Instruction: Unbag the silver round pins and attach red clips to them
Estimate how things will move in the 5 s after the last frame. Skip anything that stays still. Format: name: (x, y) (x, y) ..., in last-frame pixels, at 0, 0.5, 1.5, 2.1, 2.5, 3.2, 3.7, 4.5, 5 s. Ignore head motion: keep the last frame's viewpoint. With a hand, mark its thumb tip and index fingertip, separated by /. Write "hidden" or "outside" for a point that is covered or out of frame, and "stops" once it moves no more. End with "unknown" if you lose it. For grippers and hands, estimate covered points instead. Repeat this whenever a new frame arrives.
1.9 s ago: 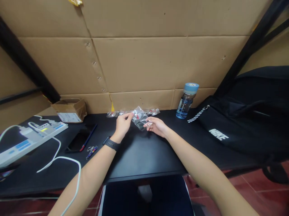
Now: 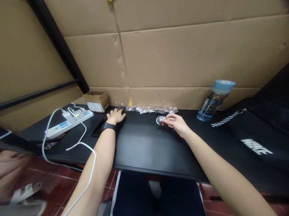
clear plastic bag: (123, 109) (115, 109) stops
silver round pin: (161, 121) (162, 124) (163, 126) (162, 125) (162, 122) (176, 123) hidden hidden hidden
silver round pin: (161, 121) (162, 123) (163, 126) (162, 125) (161, 123) (162, 126) (161, 125) (155, 121) (159, 128)
small red clip: hidden hidden hidden hidden hidden hidden hidden (164, 123) (160, 142)
left hand: (125, 114)/(123, 111) (123, 115)/(119, 112) (151, 118)/(153, 118) (159, 121)/(160, 123) (158, 122)/(159, 123) (138, 123)/(137, 122) (153, 123)/(153, 123) (153, 121)/(157, 121) (154, 127)/(162, 127)
right hand: (163, 121)/(167, 119) (163, 122)/(166, 120) (166, 126)/(167, 126) (162, 121)/(163, 123) (159, 128)/(161, 117) (172, 126)/(172, 119) (163, 126)/(162, 127) (162, 119)/(164, 124) (162, 133)/(161, 130)

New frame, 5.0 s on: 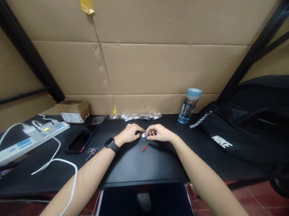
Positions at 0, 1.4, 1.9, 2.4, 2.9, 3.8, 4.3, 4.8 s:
silver round pin: (144, 134) (144, 133) (143, 135) (153, 122) (160, 128) stops
small red clip: (145, 148) (126, 129) (126, 131) stops
clear plastic bag: (114, 117) (114, 117) (114, 117) (114, 117) (114, 117) (116, 117) (118, 116) (142, 121)
left hand: (139, 134)/(147, 133) (125, 128)/(125, 126) (129, 131)/(128, 127) (127, 129)/(122, 127) (128, 132)/(131, 129) (120, 124)/(119, 116) (117, 116)/(120, 114) (144, 124)/(140, 121)
right hand: (147, 139)/(146, 136) (145, 137)/(142, 131) (144, 139)/(144, 132) (153, 125)/(152, 119) (160, 129)/(161, 126) (160, 127)/(160, 125) (153, 125)/(152, 123) (143, 125)/(145, 121)

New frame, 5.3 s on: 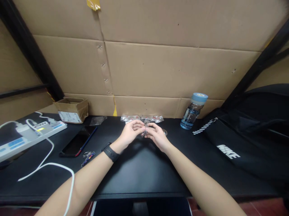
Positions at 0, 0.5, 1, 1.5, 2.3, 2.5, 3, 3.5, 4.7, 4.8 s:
clear plastic bag: (145, 129) (142, 125) (145, 125) (144, 126) (143, 128) (143, 130) (153, 121) (151, 120) (145, 129) (144, 131)
silver round pin: (146, 130) (147, 126) (147, 125) (147, 126) (143, 128) (141, 129) (135, 121) (125, 126) hidden hidden
silver round pin: hidden (147, 126) (147, 125) (147, 126) (143, 128) (141, 129) (135, 121) (125, 126) hidden hidden
left hand: (147, 129)/(144, 125) (133, 120)/(135, 121) (139, 124)/(142, 124) (138, 124)/(141, 125) (143, 129)/(141, 128) (143, 130)/(143, 129) (132, 122)/(132, 122) (128, 125)/(127, 124) (143, 127)/(137, 122) (143, 127)/(137, 121)
right hand: (145, 128)/(146, 127) (151, 125)/(149, 124) (151, 126)/(150, 124) (150, 127)/(149, 124) (148, 128)/(148, 127) (148, 129)/(148, 127) (159, 120)/(160, 120) (159, 122)/(161, 119) (149, 127)/(150, 127) (149, 128)/(150, 128)

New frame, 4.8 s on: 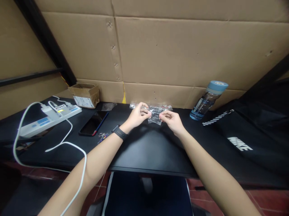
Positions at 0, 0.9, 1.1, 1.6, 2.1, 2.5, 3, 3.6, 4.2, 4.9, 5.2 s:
clear plastic bag: (155, 118) (156, 115) (154, 118) (157, 116) (109, 105) (112, 105) (112, 106) stops
silver round pin: hidden hidden hidden hidden (138, 113) (138, 113) (138, 113) (141, 115) (155, 120) (156, 119) (155, 116)
left hand: (152, 115)/(147, 109) (152, 117)/(148, 109) (150, 120)/(149, 111) (156, 118)/(159, 117) (106, 97)/(107, 95) (111, 111)/(115, 107) (123, 106)/(122, 104) (141, 114)/(142, 114) (155, 119)/(156, 119) (155, 120)/(156, 120) (151, 116)/(152, 114)
right hand: (159, 115)/(160, 116) (162, 114)/(162, 114) (159, 117)/(161, 114) (158, 115)/(162, 116) (159, 114)/(159, 113) (159, 114)/(158, 115) (158, 115)/(156, 117) (156, 120)/(156, 119) (153, 125)/(155, 120) (156, 124)/(157, 113) (157, 122)/(157, 114)

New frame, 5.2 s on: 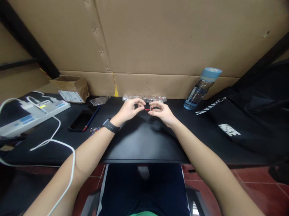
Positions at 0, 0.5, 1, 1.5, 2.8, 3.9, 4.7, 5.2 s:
silver round pin: (148, 107) (149, 110) (161, 106) (165, 110) (164, 113) (164, 113) (164, 113) hidden
silver round pin: (131, 107) (131, 107) (131, 107) (131, 107) hidden (132, 108) (131, 107) (148, 110)
left hand: (144, 108)/(145, 106) (148, 112)/(149, 111) (127, 107)/(127, 109) (125, 110)/(121, 112) (132, 108)/(133, 109) (127, 108)/(133, 106) (130, 106)/(130, 108) (146, 109)/(147, 110)
right hand: (149, 114)/(150, 105) (148, 115)/(148, 106) (160, 111)/(158, 103) (165, 114)/(165, 108) (165, 114)/(164, 112) (164, 113)/(163, 112) (163, 112)/(163, 110) (144, 117)/(145, 104)

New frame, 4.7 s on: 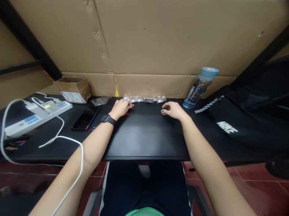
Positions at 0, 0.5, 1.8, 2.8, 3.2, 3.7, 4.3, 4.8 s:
silver round pin: (131, 106) (148, 109) (164, 109) (164, 111) hidden hidden hidden hidden
clear plastic bag with pins: (129, 98) (129, 98) (129, 98) (128, 99) (131, 100) (135, 99) (141, 104) (150, 107)
left hand: (130, 106)/(131, 108) (146, 108)/(147, 109) (127, 111)/(126, 113) (132, 103)/(132, 100) (136, 105)/(135, 103) (135, 101)/(134, 98) (143, 106)/(145, 98) (152, 112)/(154, 96)
right hand: (163, 111)/(162, 109) (144, 116)/(145, 103) (163, 113)/(163, 108) (163, 113)/(162, 110) (162, 113)/(162, 110) (162, 112)/(161, 109) (154, 111)/(154, 102) (146, 115)/(150, 99)

